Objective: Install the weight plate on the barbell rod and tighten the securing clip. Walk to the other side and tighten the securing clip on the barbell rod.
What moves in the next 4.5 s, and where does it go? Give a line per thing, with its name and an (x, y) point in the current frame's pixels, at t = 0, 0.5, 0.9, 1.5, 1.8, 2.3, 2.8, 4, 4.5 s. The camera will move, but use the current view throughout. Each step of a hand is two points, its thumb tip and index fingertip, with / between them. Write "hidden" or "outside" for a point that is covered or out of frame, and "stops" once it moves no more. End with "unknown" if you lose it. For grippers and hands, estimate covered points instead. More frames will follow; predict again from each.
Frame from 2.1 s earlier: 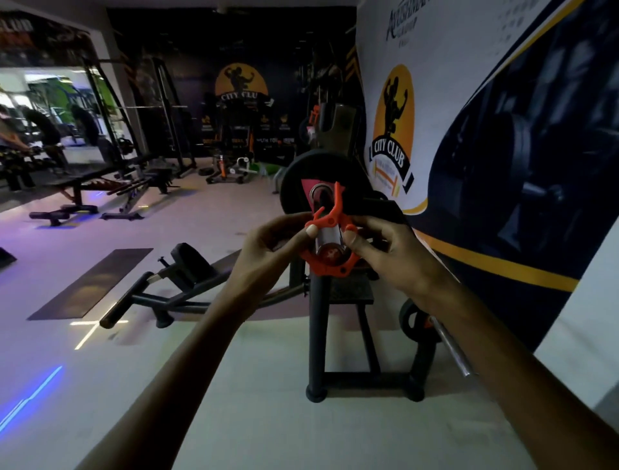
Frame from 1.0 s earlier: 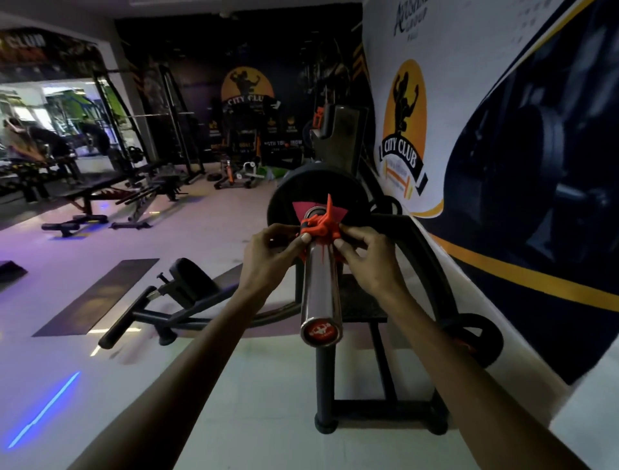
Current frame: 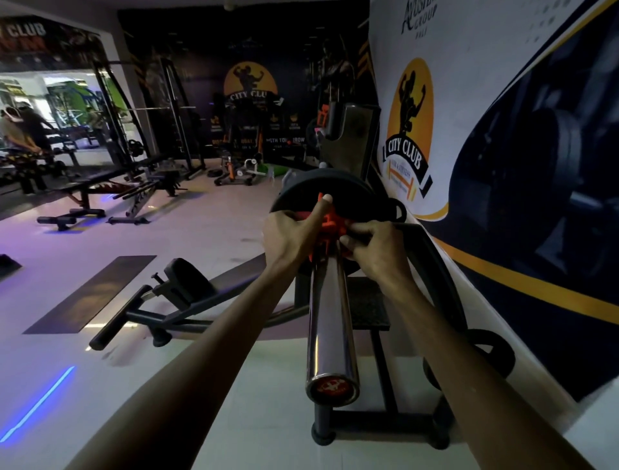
left hand: (328, 196)/(319, 223) (311, 215)/(309, 227) (310, 223)/(305, 228) (293, 276)/(289, 275) (194, 369)/(191, 358) outside outside outside (1, 206)/(0, 204)
right hand: (342, 239)/(343, 228) (339, 232)/(345, 218) (340, 231)/(347, 218) (341, 287)/(346, 275) (260, 364)/(268, 347) (22, 442)/(49, 403) outside outside (28, 208)/(42, 202)

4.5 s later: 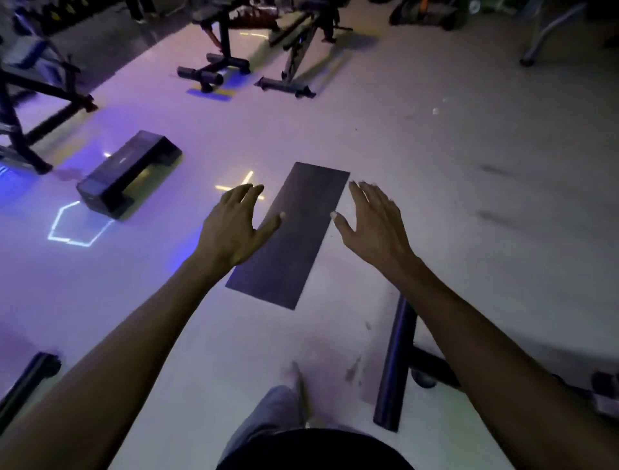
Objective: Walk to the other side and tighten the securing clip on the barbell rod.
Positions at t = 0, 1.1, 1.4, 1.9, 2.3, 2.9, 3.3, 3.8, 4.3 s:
left hand: (280, 213)/(260, 187) (514, 9)/(511, 4) outside outside outside outside outside unknown
right hand: (335, 215)/(354, 184) (548, 28)/(569, 28) outside outside outside outside outside unknown

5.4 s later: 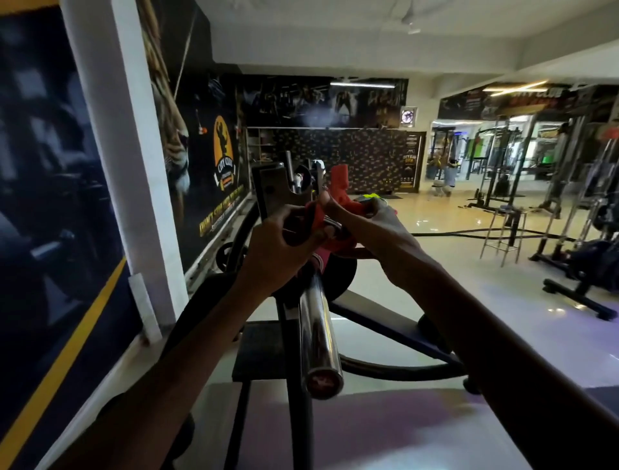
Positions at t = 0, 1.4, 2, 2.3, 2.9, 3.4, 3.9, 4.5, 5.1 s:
red barbell collar clip: (336, 221) (316, 364) (310, 284) (311, 267) (316, 258) (305, 262) (303, 261) (305, 264) (305, 266)
left hand: (333, 232)/(314, 214) (291, 372)/(293, 336) (301, 285)/(290, 282) (304, 261)/(293, 260) (334, 230)/(305, 261) (307, 232)/(290, 251) (300, 240)/(293, 253) (294, 251)/(285, 261) (285, 282)/(287, 288)
right hand: (322, 199)/(328, 217) (345, 381)/(335, 334) (326, 288)/(320, 278) (322, 271)/(315, 263) (323, 270)/(319, 265) (320, 262)/(317, 266) (316, 260)/(318, 272) (317, 262)/(317, 269) (324, 283)/(323, 272)

